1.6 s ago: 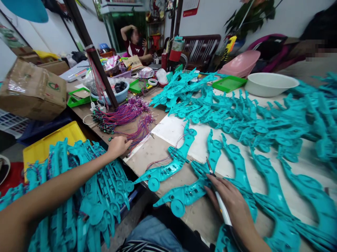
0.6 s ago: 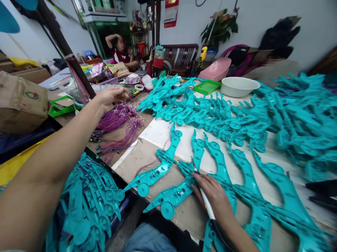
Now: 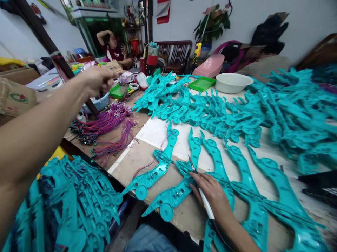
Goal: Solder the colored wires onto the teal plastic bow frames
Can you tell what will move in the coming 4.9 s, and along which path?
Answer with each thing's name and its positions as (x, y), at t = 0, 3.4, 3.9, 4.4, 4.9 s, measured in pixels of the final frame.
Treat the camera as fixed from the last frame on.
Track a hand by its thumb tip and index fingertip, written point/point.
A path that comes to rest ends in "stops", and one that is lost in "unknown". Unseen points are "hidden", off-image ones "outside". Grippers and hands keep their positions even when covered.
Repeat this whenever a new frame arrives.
white soldering iron: (204, 200) outside outside hidden outside
red and blue wire set: (112, 94) hidden hidden (188, 178) (182, 170)
right hand: (192, 182)/(187, 173) outside outside outside (229, 248)/(221, 240)

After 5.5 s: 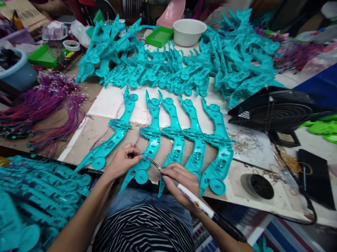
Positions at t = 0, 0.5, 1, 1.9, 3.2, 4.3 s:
white soldering iron: (191, 196) (193, 195) (191, 194) (166, 166) (200, 188) (206, 181)
red and blue wire set: (140, 134) (140, 134) (140, 134) (140, 134) (147, 133) (148, 132)
left hand: (142, 156)/(142, 158) (142, 156)/(140, 159) (142, 156)/(141, 159) (141, 157)/(141, 159) (148, 153)/(149, 155) (148, 153)/(148, 155)
right hand: (165, 176)/(159, 174) (165, 174)/(159, 174) (165, 175)/(160, 174) (147, 154)/(141, 144) (174, 165)/(167, 166) (182, 159)/(176, 155)

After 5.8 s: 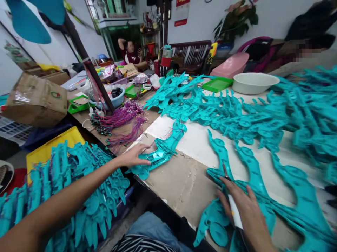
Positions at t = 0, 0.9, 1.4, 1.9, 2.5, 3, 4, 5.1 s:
white soldering iron: (234, 209) (225, 200) (225, 202) (226, 203) (225, 203) (220, 202) (282, 208) (264, 250)
teal plastic bow frame: (223, 178) (217, 174) stops
red and blue wire set: hidden (129, 130) (132, 120) (140, 91) (139, 100) (144, 85) (198, 169) (214, 172)
left hand: (145, 157)/(147, 145) (129, 127)/(124, 127) (128, 109)/(127, 107) (139, 82)/(140, 80) (140, 82)/(139, 82) (147, 65)/(147, 66) (186, 171)/(177, 171) (204, 196)/(199, 196)
right hand: (219, 190)/(217, 176) (211, 185)/(210, 173) (212, 185)/(210, 173) (214, 184)/(210, 175) (213, 185)/(209, 174) (209, 183)/(206, 173) (232, 188)/(224, 174) (230, 211)/(224, 196)

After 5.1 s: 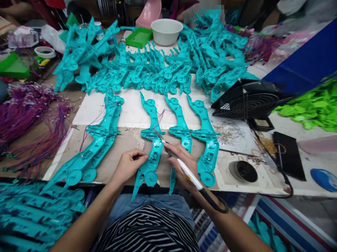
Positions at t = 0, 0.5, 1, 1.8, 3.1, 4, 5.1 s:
white soldering iron: (187, 172) (201, 198) (201, 200) (195, 188) (197, 177) (205, 189) (200, 156)
right hand: (166, 158)/(160, 148) (173, 176)/(167, 176) (173, 179)/(165, 177) (170, 175)/(165, 163) (171, 159)/(168, 151) (178, 168)/(173, 167) (184, 144)/(182, 133)

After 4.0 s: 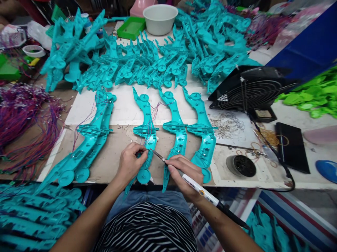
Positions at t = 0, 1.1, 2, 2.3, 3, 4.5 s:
white soldering iron: (196, 186) (193, 152) (191, 144) (184, 145) (155, 151) (155, 153)
teal plastic bow frame: (147, 130) (147, 130) (130, 130) (92, 127) (95, 126) (101, 127)
teal plastic bow frame: (176, 127) (176, 127) (175, 126) (174, 126) (155, 126) (155, 127)
red and blue wire set: (150, 126) (150, 125) (143, 106) (114, 107) (117, 101) (118, 103)
left hand: (145, 150)/(147, 153) (145, 150)/(146, 153) (121, 171)/(120, 151) (84, 162)/(81, 143) (89, 163)/(86, 136) (19, 146)/(10, 148)
right hand: (169, 165)/(163, 164) (177, 140)/(175, 128) (176, 131)/(174, 119) (169, 138)/(168, 126) (143, 145)/(141, 135) (143, 147)/(140, 134)

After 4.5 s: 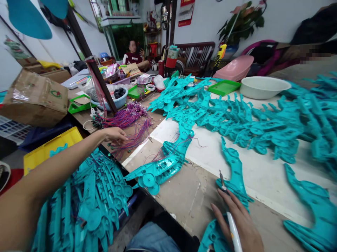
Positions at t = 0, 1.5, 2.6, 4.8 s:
white soldering iron: (232, 228) (233, 235) (236, 239) (241, 233)
red and blue wire set: (132, 139) (149, 107) (148, 95) (147, 107)
left hand: (131, 140)/(126, 138) (144, 92)/(149, 99) (151, 78)/(150, 81) (155, 93)/(151, 93)
right hand: (215, 206)/(216, 189) (218, 206)/(217, 192) (220, 207)/(218, 193) (227, 209)/(223, 193)

